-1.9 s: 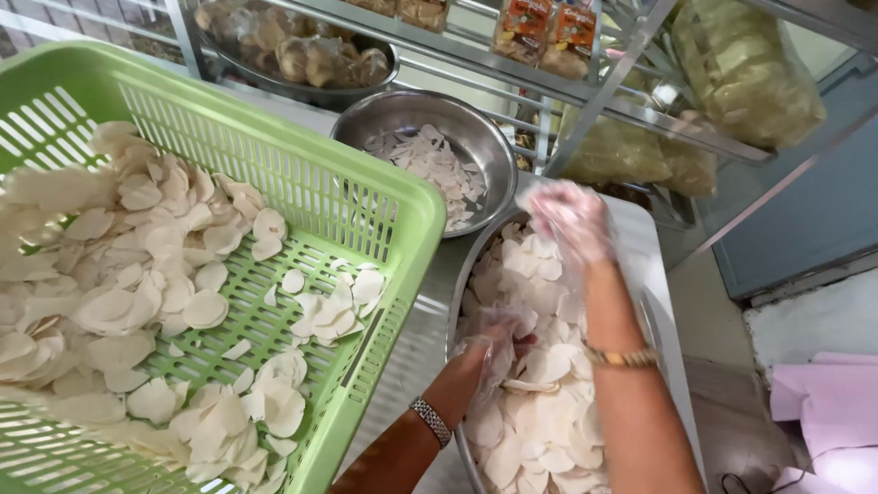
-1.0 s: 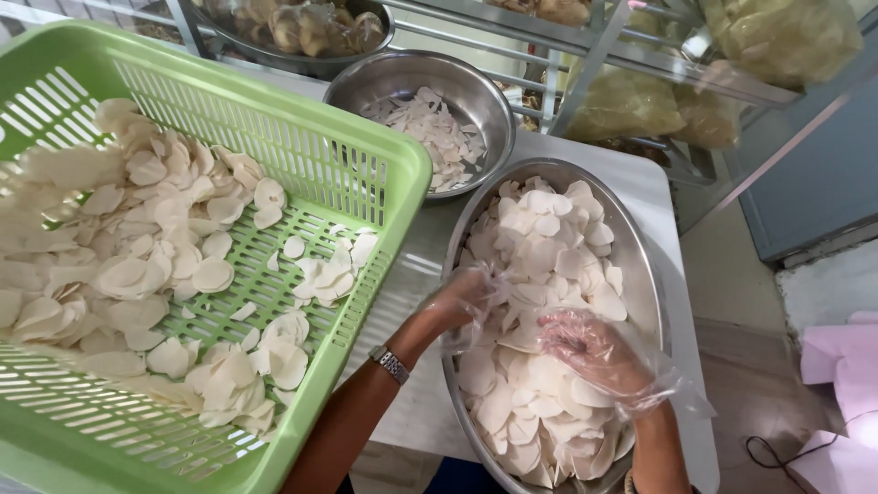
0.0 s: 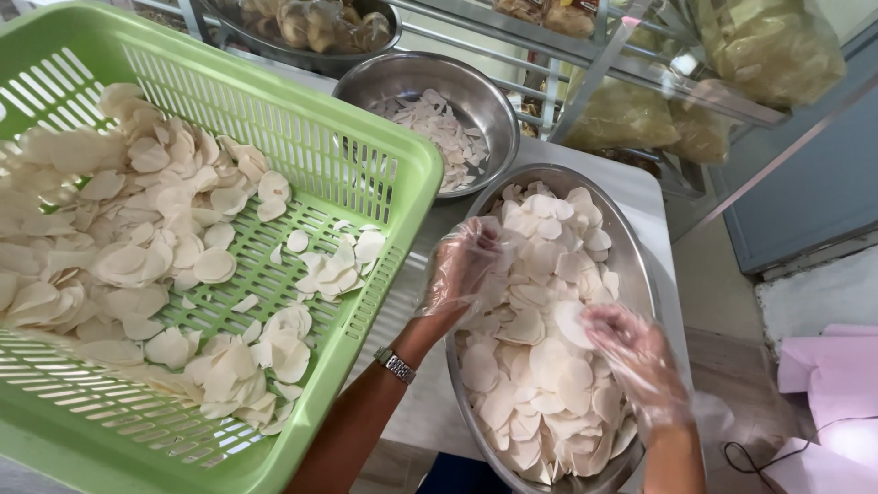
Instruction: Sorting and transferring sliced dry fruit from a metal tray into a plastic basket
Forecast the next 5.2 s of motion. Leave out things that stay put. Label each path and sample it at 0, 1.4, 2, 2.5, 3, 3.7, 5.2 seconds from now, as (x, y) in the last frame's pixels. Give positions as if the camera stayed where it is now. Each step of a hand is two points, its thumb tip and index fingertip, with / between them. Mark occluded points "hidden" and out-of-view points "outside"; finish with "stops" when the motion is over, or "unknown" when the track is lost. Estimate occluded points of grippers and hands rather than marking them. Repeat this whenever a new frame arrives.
round white dried slice: (573, 324) (596, 350) (596, 349) (605, 346) (624, 323) hidden hidden
left hand: (496, 246)/(497, 242) (494, 281)/(502, 294) (504, 272)/(513, 277) (508, 282)/(523, 267) (492, 238)/(492, 228) (487, 227)/(488, 227) outside
right hand: (588, 333)/(581, 316) (614, 358)/(624, 332) (617, 358)/(623, 333) (623, 358)/(633, 338) (645, 327)/(653, 314) (628, 238)/(628, 230) (225, 128)/(250, 144)

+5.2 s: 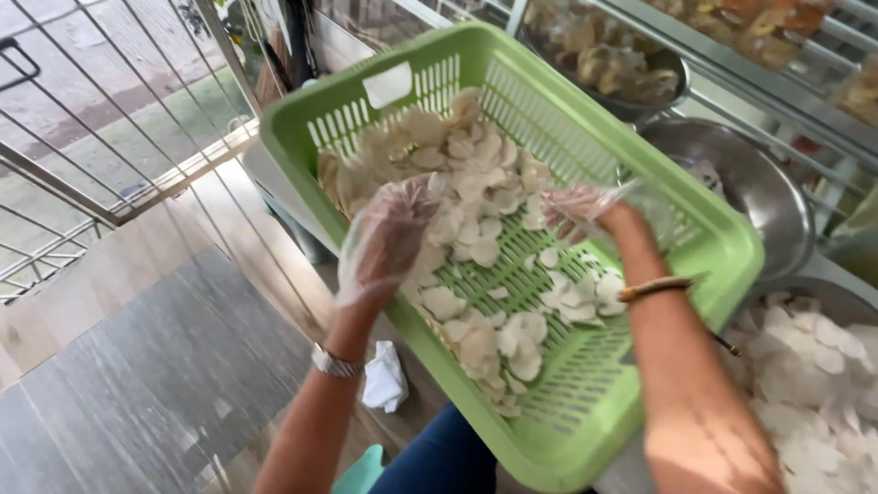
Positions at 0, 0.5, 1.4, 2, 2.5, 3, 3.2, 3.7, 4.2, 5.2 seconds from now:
handful of white dried slices: (469, 206) (466, 228) (447, 214) (445, 207) (520, 171) (799, 273) outside outside outside outside
left hand: (444, 204)/(424, 212) (431, 207)/(429, 210) (407, 198)/(412, 190) (411, 203)/(414, 200) (426, 207)/(452, 198) (669, 290)/(693, 249) (764, 367)/(762, 341) (863, 418)/outside (823, 417)/(839, 458) (815, 407)/outside
right hand: (546, 189)/(545, 203) (468, 226)/(509, 212) (469, 203)/(478, 181) (461, 228)/(481, 195) (539, 144)/(524, 137) (818, 311)/(872, 273) outside outside outside outside

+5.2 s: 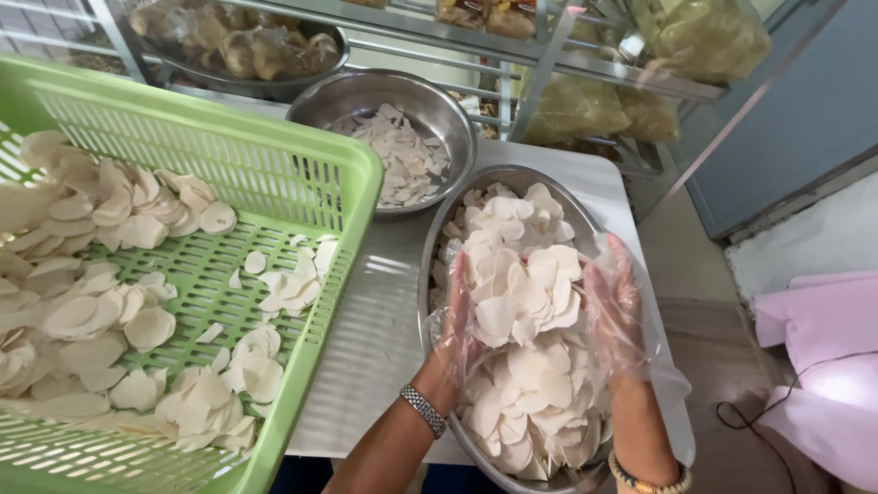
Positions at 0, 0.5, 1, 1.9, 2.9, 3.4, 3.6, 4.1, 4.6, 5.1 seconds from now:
handful of white dried slices: (521, 291) (523, 300) (520, 299) (497, 281) (483, 280) (476, 269) (470, 271) (475, 275) (481, 274) (483, 276)
small white slice fragment: hidden hidden hidden hidden (523, 283) (446, 154) hidden hidden hidden hidden
left hand: (459, 249)/(516, 251) (465, 251)/(513, 255) (461, 251)/(504, 254) (438, 265)/(460, 247) (413, 264)/(442, 262) (427, 252)/(470, 238) (415, 238)/(473, 239) (426, 235)/(484, 242) stops
right hand: (582, 271)/(595, 235) (572, 275)/(574, 257) (581, 278)/(583, 267) (577, 352)/(583, 321) (526, 289)/(523, 285) (467, 140)/(461, 138) (482, 165)/(480, 160) (510, 294)/(512, 268) (522, 272)/(519, 262) (540, 276)/(539, 268)

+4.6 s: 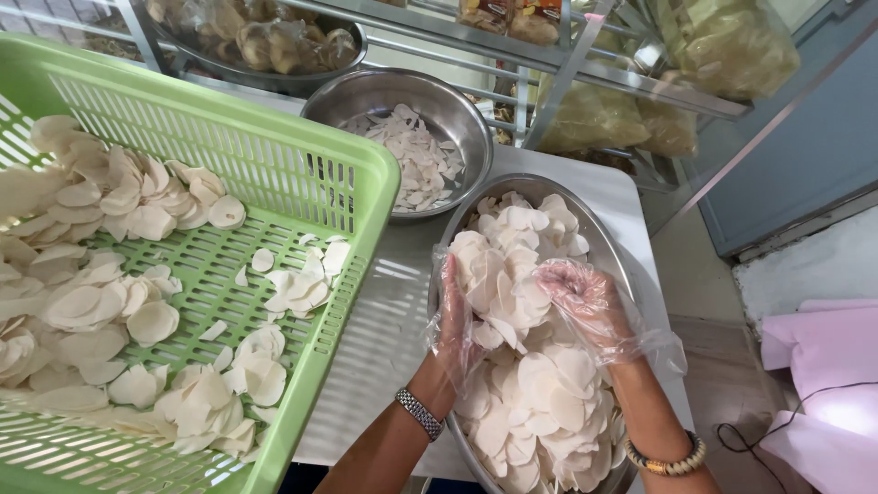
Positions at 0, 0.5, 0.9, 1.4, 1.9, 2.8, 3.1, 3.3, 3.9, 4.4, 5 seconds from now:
handful of white dried slices: (498, 285) (500, 287) (497, 287) (500, 289) (488, 259) (492, 259) (485, 256) (481, 256) (481, 258) stops
left hand: (449, 237)/(506, 253) (443, 240)/(503, 249) (452, 244)/(510, 254) (445, 243)/(504, 250) (432, 223)/(486, 227) (422, 235)/(455, 220) (423, 221)/(468, 224) (428, 220)/(473, 227) (426, 227)/(469, 225) (474, 273)/(443, 253) (473, 269)/(459, 255)
right hand: (539, 284)/(536, 273) (557, 290)/(557, 281) (535, 316)/(536, 293) (571, 270)/(570, 263) (528, 276)/(533, 256) (580, 252)/(581, 260) (514, 284)/(523, 269) (511, 277)/(512, 267) (525, 220)/(528, 213) (530, 224)/(510, 227) (499, 295)/(511, 255)

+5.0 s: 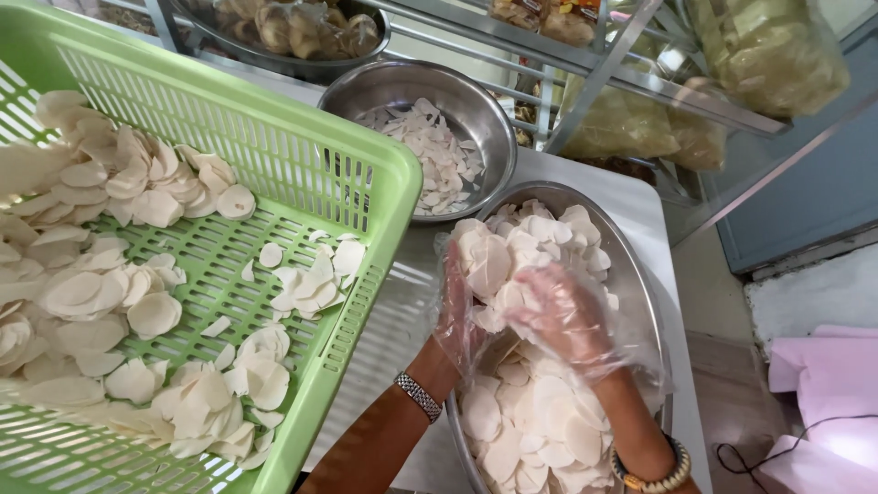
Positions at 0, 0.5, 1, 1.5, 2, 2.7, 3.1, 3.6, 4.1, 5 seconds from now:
left hand: (484, 276)/(470, 259) (445, 246)/(504, 244) (454, 249)/(509, 254) (450, 257)/(482, 246) (453, 237)/(502, 242) (444, 240)/(499, 254) (501, 277)/(452, 241) (501, 280)/(447, 241) (490, 283)/(446, 247) (449, 233)/(507, 243)
right hand: (513, 310)/(529, 269) (506, 312)/(510, 280) (547, 294)/(553, 267) (610, 293)/(614, 269) (537, 341)/(535, 321) (590, 311)/(566, 292) (570, 351)/(535, 341) (556, 348)/(554, 351) (658, 397)/(562, 319) (588, 286)/(587, 270)

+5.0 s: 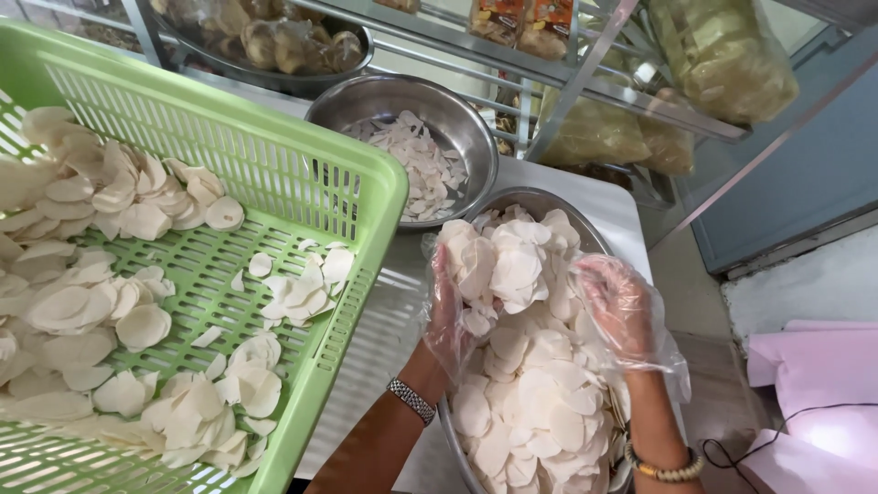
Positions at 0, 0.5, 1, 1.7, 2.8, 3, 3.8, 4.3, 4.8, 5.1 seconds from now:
handful of white dried slices: (490, 268) (487, 271) (488, 274) (480, 271) (494, 277) (496, 276) (493, 275) (491, 278) (499, 280) (506, 281)
left hand: (437, 233)/(493, 243) (449, 229)/(502, 240) (442, 241)/(486, 247) (443, 243)/(498, 259) (439, 249)/(480, 258) (447, 243)/(490, 253) (447, 242)/(494, 248) (446, 244)/(487, 252) (458, 241)/(499, 252) (462, 236)/(504, 250)
right hand: (571, 282)/(569, 267) (506, 278)/(526, 250) (518, 267)/(525, 242) (472, 125)/(469, 128) (572, 265)/(574, 258) (573, 267)/(582, 255) (543, 287)/(545, 277) (564, 273)/(571, 264) (563, 275)/(565, 268) (571, 269)/(565, 255)

